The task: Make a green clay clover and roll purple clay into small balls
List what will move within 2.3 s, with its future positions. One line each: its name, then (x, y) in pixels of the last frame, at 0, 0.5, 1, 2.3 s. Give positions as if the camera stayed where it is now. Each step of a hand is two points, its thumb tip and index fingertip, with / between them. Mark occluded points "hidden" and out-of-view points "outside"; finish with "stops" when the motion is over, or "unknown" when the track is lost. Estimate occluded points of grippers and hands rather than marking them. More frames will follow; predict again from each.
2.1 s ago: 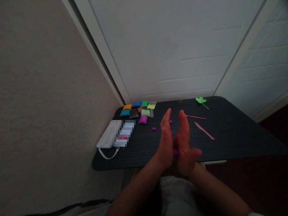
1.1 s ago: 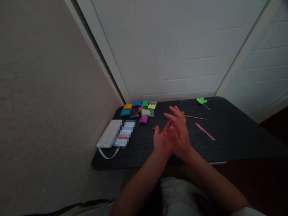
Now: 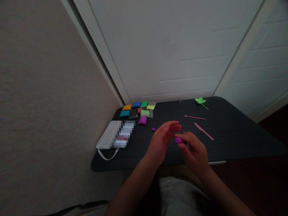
left hand: (166, 125)/(177, 123) (179, 138)/(184, 137) (179, 139)/(183, 135) (174, 135)/(181, 137)
right hand: (178, 145)/(174, 138) (180, 145)/(180, 132) (180, 142)/(180, 132) (179, 143)/(180, 134)

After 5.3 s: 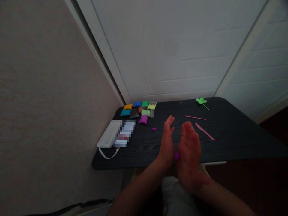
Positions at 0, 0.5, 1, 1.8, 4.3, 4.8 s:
left hand: (166, 124)/(172, 116) (164, 127)/(174, 116) (166, 128)/(175, 118) (173, 133)/(176, 123) (166, 126)/(172, 121) unknown

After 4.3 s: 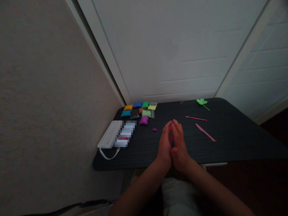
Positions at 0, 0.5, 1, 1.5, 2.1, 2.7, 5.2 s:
purple clay ball: hidden hidden (171, 148) (174, 149) (176, 151) (175, 153) hidden
right hand: (173, 153)/(173, 126) (173, 146)/(171, 123) (175, 143)/(172, 120) (185, 139)/(176, 116) (196, 138)/(178, 117) unknown

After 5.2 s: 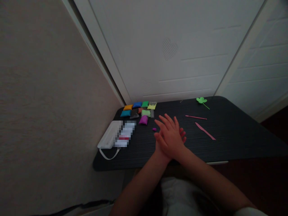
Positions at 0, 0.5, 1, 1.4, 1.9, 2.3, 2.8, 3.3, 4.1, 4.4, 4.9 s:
purple clay ball: hidden (166, 142) (166, 142) (172, 135) (169, 131) (163, 122) (164, 123) (168, 132) (163, 117) (164, 118) (164, 121)
purple clay ball: (171, 122) (171, 122) (171, 122) (171, 122) (171, 122) (171, 122) (177, 122) (179, 134) (174, 117) (171, 119) (169, 120)
right hand: (156, 135)/(155, 121) (181, 128)/(177, 120) (170, 146)/(168, 141) (174, 140)/(172, 135) (178, 135)/(175, 128) (172, 124)/(171, 119) (178, 128)/(175, 120) (181, 142)/(179, 131) (173, 118)/(172, 115) (170, 121)/(170, 119) (169, 122)/(169, 120)

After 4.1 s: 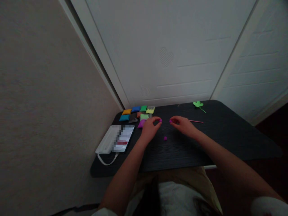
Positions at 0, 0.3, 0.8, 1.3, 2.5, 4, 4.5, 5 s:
purple clay ball: (161, 121) (162, 123) (162, 126) stops
purple clay ball: (171, 122) (169, 123) (167, 124) stops
small purple clay piece: (165, 139) (165, 139) (165, 139) (165, 139) (164, 139) hidden hidden (164, 151)
left hand: (161, 123)/(161, 119) (161, 124)/(162, 122) (163, 127)/(162, 125) (163, 128)/(163, 125) (152, 128)/(157, 126) (147, 128)/(156, 118) (159, 133)/(167, 126) (159, 133)/(169, 127)
right hand: (171, 123)/(169, 120) (168, 126)/(167, 124) (167, 126)/(167, 124) (167, 127)/(166, 124) (165, 144)/(161, 137) (153, 153)/(153, 127) (158, 140)/(159, 123) (178, 136)/(170, 120)

